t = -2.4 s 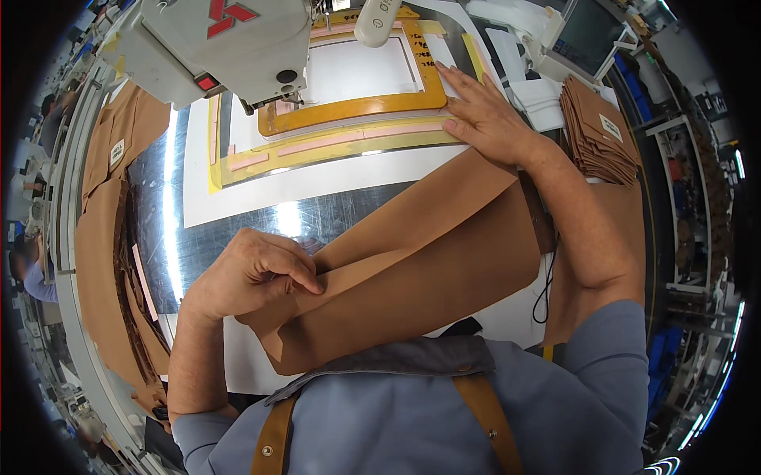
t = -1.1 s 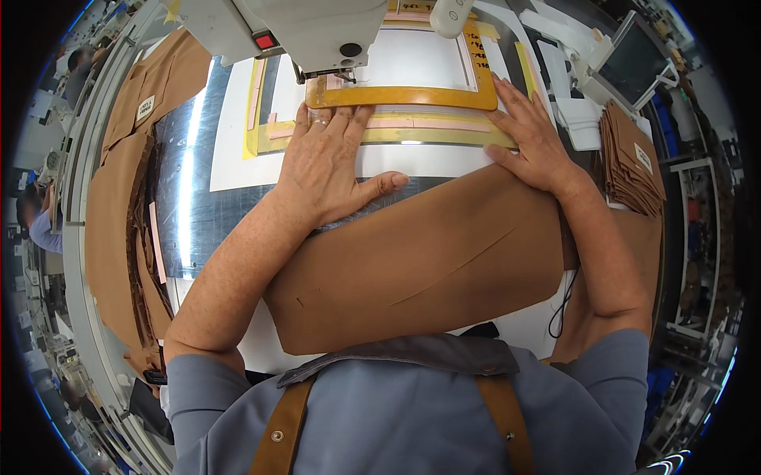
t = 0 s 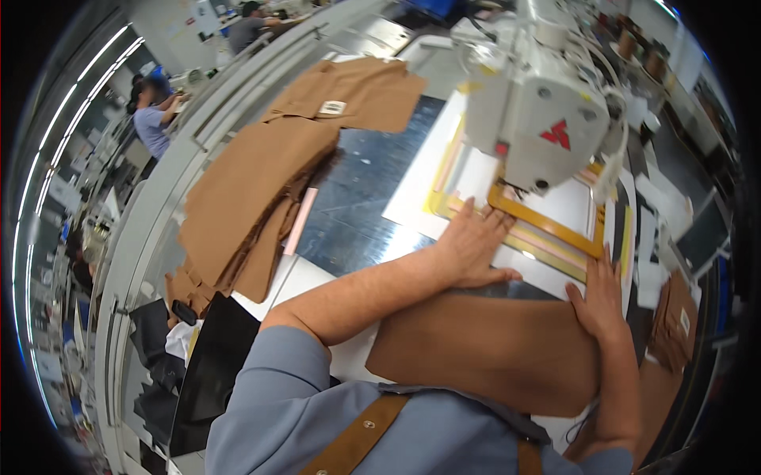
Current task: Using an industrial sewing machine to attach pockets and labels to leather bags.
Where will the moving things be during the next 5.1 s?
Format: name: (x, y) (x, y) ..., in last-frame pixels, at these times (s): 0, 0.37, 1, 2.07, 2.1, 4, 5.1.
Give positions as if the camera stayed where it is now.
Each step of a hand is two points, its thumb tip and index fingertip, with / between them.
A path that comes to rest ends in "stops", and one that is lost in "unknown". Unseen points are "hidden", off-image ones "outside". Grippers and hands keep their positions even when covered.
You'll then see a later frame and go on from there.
large brown leather panel: (487, 350) (494, 352) (488, 353) (492, 321) (492, 321) (538, 196) (544, 195)
left hand: (516, 278)/(510, 213) (467, 347)/(503, 293) (453, 292)/(448, 269) (458, 210)/(450, 211) (457, 209)/(450, 209) (443, 148)/(443, 135) (452, 214)/(445, 182)
right hand: (569, 287)/(591, 253) (566, 329)/(587, 278) (580, 318)/(592, 296) (594, 280)/(595, 293) (594, 277)/(595, 289) (600, 197)/(605, 186) (607, 238)/(613, 238)

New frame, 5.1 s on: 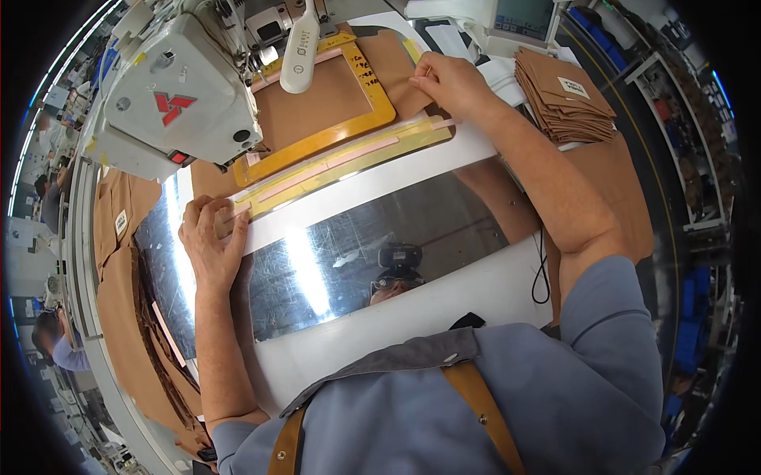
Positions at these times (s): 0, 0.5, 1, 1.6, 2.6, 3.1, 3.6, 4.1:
brown leather panel with sewn-on pocket: (601, 196) (601, 196) (601, 196) (601, 196) (601, 196) (601, 196) (601, 196) (575, 224)
left hand: (243, 216)/(218, 197) (250, 216)/(221, 194) (244, 215)/(226, 206) (250, 216)/(232, 187) (226, 215)/(216, 193) (222, 215)/(209, 195) (225, 224)/(209, 209) (540, 152)/(575, 105)
right hand: (410, 88)/(419, 81) (432, 89)/(439, 71) (437, 101)/(438, 74) (428, 145)/(429, 100) (556, 88)/(574, 79) (540, 99)/(559, 92) (577, 94)/(581, 90) (606, 161)/(612, 159)

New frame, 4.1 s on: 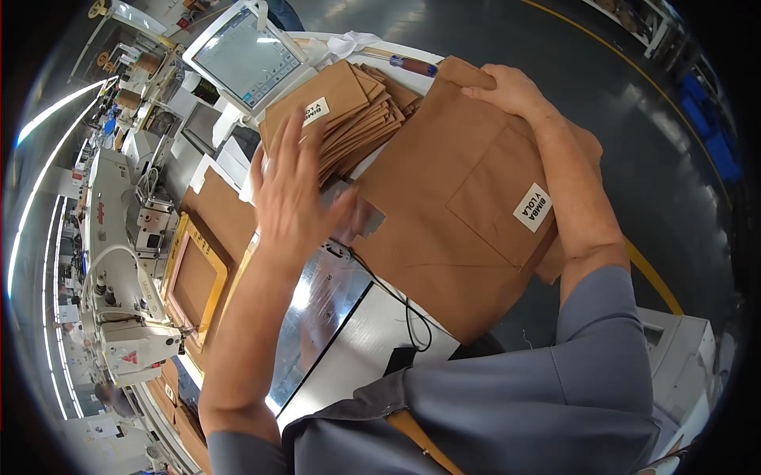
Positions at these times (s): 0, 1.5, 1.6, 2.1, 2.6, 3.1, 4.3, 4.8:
brown leather panel with sewn-on pocket: (464, 202) (411, 240) stops
green pen-like tool: hidden hidden hidden (423, 1) (319, 147) (204, 135) (105, 285) hidden
left hand: (343, 192)/(320, 126) (399, 132)/(362, 82) (401, 136)/(362, 82) (250, 350)/(229, 333) (212, 365)/(208, 355) (211, 370)/(211, 360) (206, 367)/(204, 361) (207, 371)/(204, 362)
right hand: (464, 95)/(479, 82) (426, 61)/(418, 55) (425, 55)/(416, 49) (394, 17)/(392, 15) (282, 196)/(285, 181) (153, 242)/(139, 233) (275, 247)/(253, 226) (275, 256)/(258, 234)

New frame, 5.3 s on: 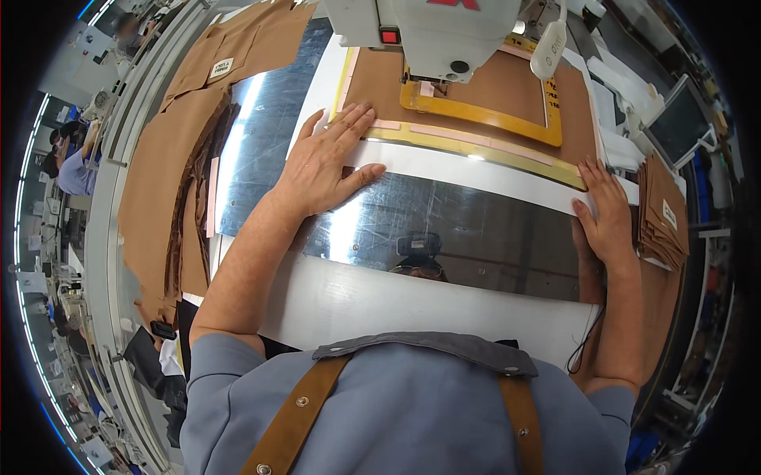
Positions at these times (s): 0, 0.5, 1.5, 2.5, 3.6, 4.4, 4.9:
large brown leather panel: (482, 89) (483, 87) (486, 85) (484, 86) (484, 91) (497, 94) (492, 94)
left hand: (382, 169)/(369, 111) (379, 164)/(358, 105) (362, 153)/(348, 104) (362, 153)/(350, 108) (380, 151)/(359, 105) (392, 75)/(375, 48) (386, 79)/(371, 48)

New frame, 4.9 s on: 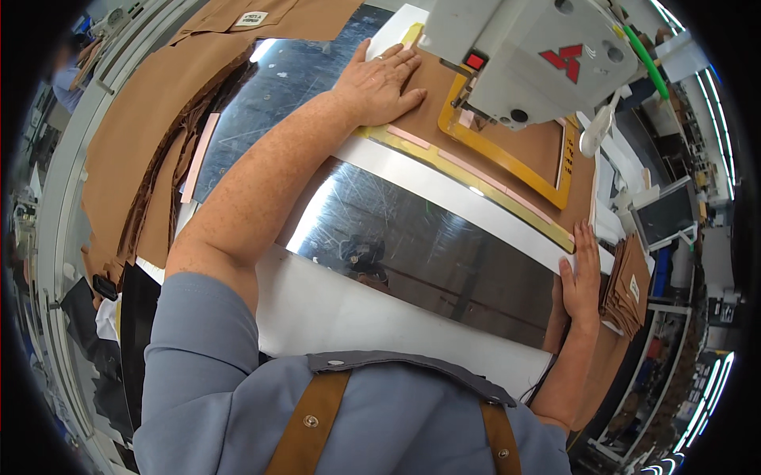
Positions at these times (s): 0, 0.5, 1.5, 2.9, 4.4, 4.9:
large brown leather panel: (511, 140) (496, 138) stops
small brown pocket with white label: (633, 279) (633, 279) (633, 279) (630, 287) (524, 255) (540, 202)
left hand: (419, 92)/(413, 56) (411, 90)/(405, 57) (376, 141)/(390, 123) (359, 148)/(365, 137) (451, 263)/(465, 259) (475, 214)/(485, 211)
right hand: (562, 257)/(577, 225) (558, 257)/(575, 225) (555, 257)/(571, 230) (625, 281)/(627, 280) (522, 220)/(538, 206) (547, 151)/(545, 155)

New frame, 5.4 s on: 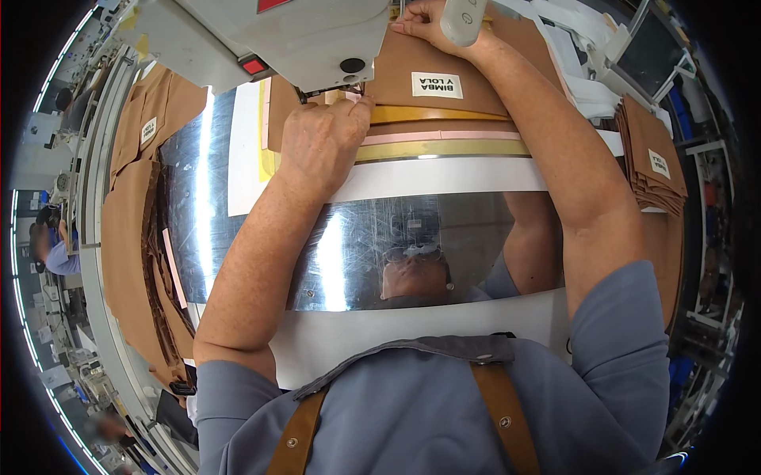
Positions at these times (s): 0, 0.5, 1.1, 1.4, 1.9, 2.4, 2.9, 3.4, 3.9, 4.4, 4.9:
small brown pocket with white label: (438, 71) (425, 68) (420, 68) (421, 69) (421, 66) (422, 68) (417, 65) (407, 66) (412, 59) (416, 62) (420, 89)
left hand: (358, 119)/(366, 99) (362, 118)/(362, 106) (366, 129)/(363, 107) (367, 129)/(359, 105) (368, 132)/(360, 104) (368, 138)/(361, 103) (397, 143)/(370, 97) (406, 140)/(372, 100) (409, 134)/(372, 93) (409, 139)/(374, 100) (402, 179)/(383, 129)
right hand: (389, 30)/(394, 33) (372, 27)/(380, 16) (365, 27)/(366, 16) (354, 23)/(356, 12) (358, 69)/(357, 40) (361, 96)/(363, 37) (370, 85)/(366, 41) unknown

